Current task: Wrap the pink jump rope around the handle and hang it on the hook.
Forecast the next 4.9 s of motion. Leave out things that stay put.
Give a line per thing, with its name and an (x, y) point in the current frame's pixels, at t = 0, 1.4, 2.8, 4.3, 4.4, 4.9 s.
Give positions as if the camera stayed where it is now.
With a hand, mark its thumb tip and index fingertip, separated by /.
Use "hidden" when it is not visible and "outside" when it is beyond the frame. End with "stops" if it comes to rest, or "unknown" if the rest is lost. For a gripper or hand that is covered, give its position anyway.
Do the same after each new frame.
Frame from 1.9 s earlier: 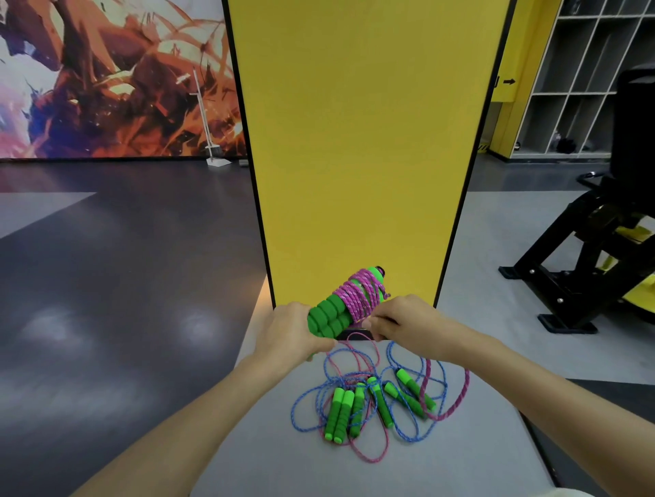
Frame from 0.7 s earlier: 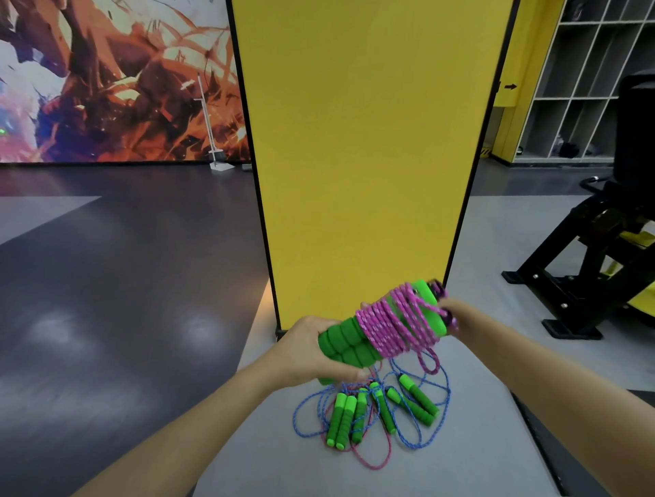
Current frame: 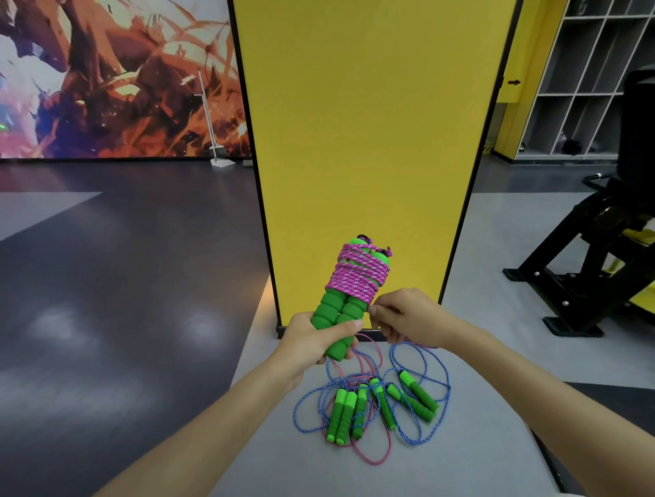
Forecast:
pink jump rope with green handles: (352, 291) (317, 278) (324, 262) (326, 281) (326, 277) (339, 285)
left hand: (362, 323)/(356, 327) (327, 276)/(354, 288) (356, 291)/(346, 278) (357, 316)/(354, 299) (357, 315)/(355, 301) (355, 331)/(358, 318)
right hand: (369, 305)/(377, 326) (333, 329)/(347, 301) (354, 307)/(355, 309) (357, 317)/(362, 317) (354, 314)/(361, 314) (352, 330)/(363, 323)

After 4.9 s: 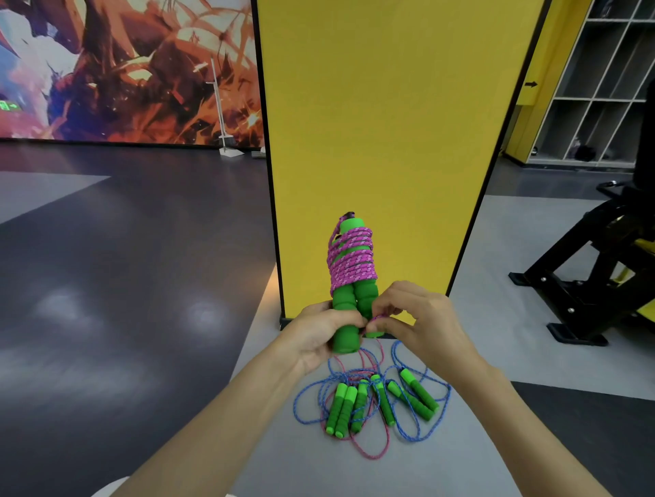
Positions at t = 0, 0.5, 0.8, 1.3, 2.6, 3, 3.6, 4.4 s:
pink jump rope with green handles: (353, 279) (365, 278) (367, 274) (378, 270) (358, 230) (364, 143) outside outside
left hand: (367, 325)/(370, 313) (373, 303)/(374, 309) (378, 302)/(376, 295) (381, 299)/(362, 287) (356, 222)/(356, 210) (363, 112)/(364, 100) outside outside
right hand: (365, 323)/(376, 317) (374, 304)/(387, 310) (381, 297)/(390, 282) (381, 286)/(374, 278) (362, 222)/(357, 218) (371, 115)/(364, 115) outside outside

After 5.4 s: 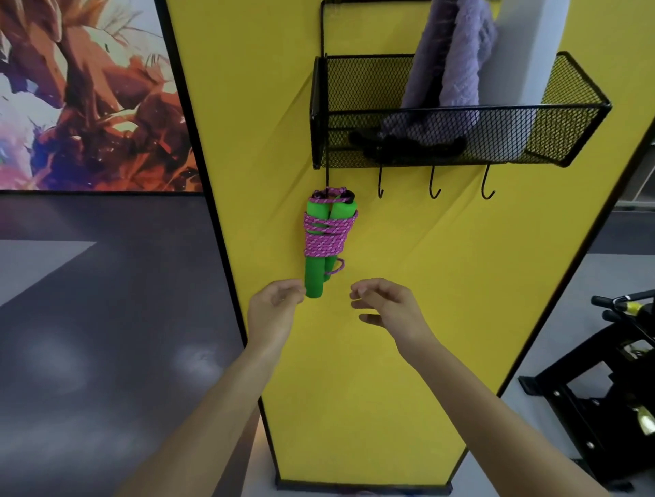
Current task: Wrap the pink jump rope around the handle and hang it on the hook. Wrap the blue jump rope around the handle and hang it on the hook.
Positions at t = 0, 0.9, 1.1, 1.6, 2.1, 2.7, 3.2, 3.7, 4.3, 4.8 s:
left hand: (298, 289)/(305, 282) (314, 454)/(326, 457) (320, 478)/(330, 481) outside outside outside outside outside outside outside
right hand: (362, 291)/(352, 291) (371, 455)/(360, 459) (372, 478)/(362, 481) outside outside outside outside outside outside outside

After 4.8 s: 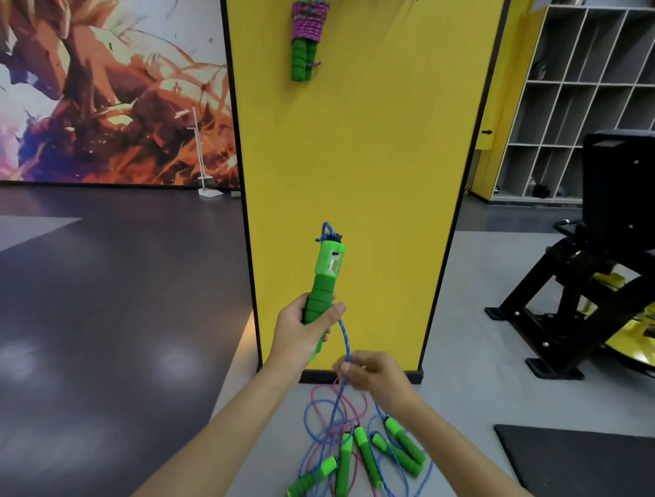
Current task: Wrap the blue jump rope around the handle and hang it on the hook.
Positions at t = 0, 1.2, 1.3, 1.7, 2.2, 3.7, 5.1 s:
blue jump rope with green handles: (324, 292) (328, 342) (328, 341) (332, 346) (331, 351) (333, 360) (337, 364)
left hand: (341, 304)/(337, 300) (343, 354)/(339, 366) (344, 351)/(342, 359) (348, 359)/(348, 360) (349, 359)/(345, 376) (350, 360)/(351, 367) (358, 359)/(350, 375)
right hand: (341, 364)/(335, 373) (364, 260)/(359, 267) (352, 296)/(346, 302) (341, 352)/(336, 365) (350, 292)/(350, 300) (342, 346)/(343, 354) (345, 394)/(337, 382)

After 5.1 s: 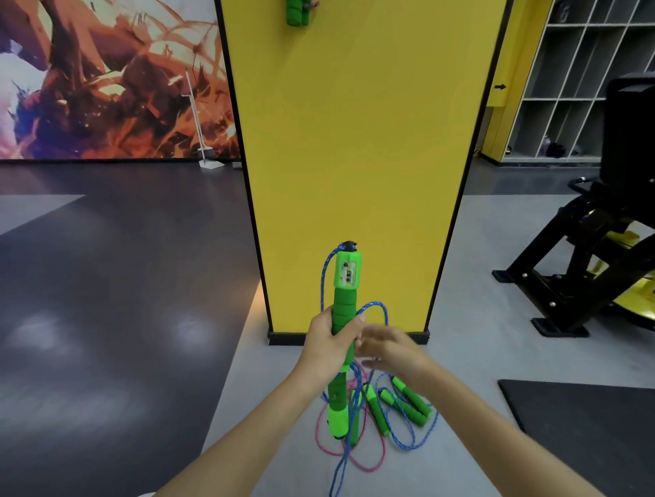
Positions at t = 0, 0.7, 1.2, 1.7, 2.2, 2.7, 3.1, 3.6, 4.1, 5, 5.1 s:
blue jump rope with green handles: (345, 320) (345, 333) (348, 329) (345, 326) (336, 321) (339, 317) (341, 319) (336, 321) (337, 319) (337, 322) (338, 325)
left hand: (365, 315)/(358, 331) (362, 327)/(354, 342) (365, 333)/(358, 352) (361, 326)/(355, 347) (354, 316)/(363, 307) (357, 315)/(356, 328) (359, 318)/(357, 328) (353, 319)/(352, 330) (354, 321)/(352, 330) (356, 326)/(354, 340) (356, 331)/(355, 345)
right hand: (353, 349)/(345, 338) (339, 385)/(332, 393) (357, 372)/(350, 376) (360, 348)/(357, 353) (350, 330)/(334, 319) (359, 392)/(335, 355) (342, 403)/(337, 392) (347, 404)/(349, 391) (343, 396)/(348, 383) (358, 234)/(355, 242) (362, 214)/(360, 221)

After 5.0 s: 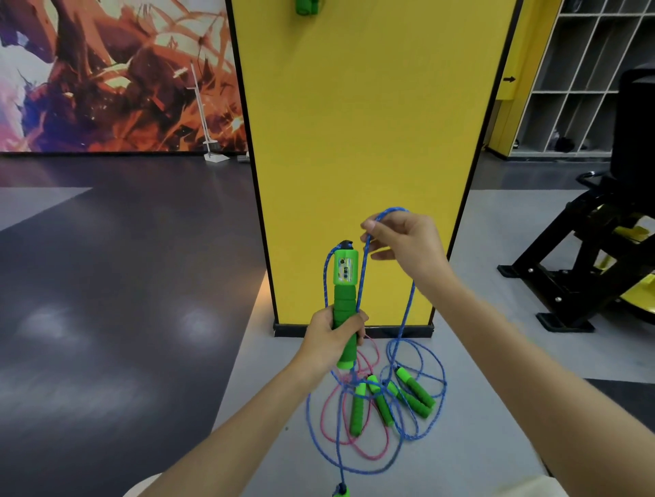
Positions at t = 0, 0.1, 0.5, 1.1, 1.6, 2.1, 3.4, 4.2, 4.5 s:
blue jump rope with green handles: (346, 309) (347, 312) (345, 323) (343, 304) (351, 307) (348, 297) (358, 308) (347, 320) (357, 308)
left hand: (365, 314)/(363, 327) (365, 319)/(363, 332) (359, 332)/(361, 346) (361, 306)/(364, 320) (364, 314)/(370, 318) (364, 303)/(370, 304) (378, 312)/(380, 303) (369, 321)/(367, 332) (378, 311)/(376, 316)
right hand: (367, 223)/(364, 231) (373, 203)/(370, 210) (409, 144)/(402, 149) (367, 299)/(367, 316) (359, 302)/(352, 323) (373, 246)/(370, 252) (392, 202)/(387, 208) (397, 195)/(396, 201) (367, 291)/(351, 306)

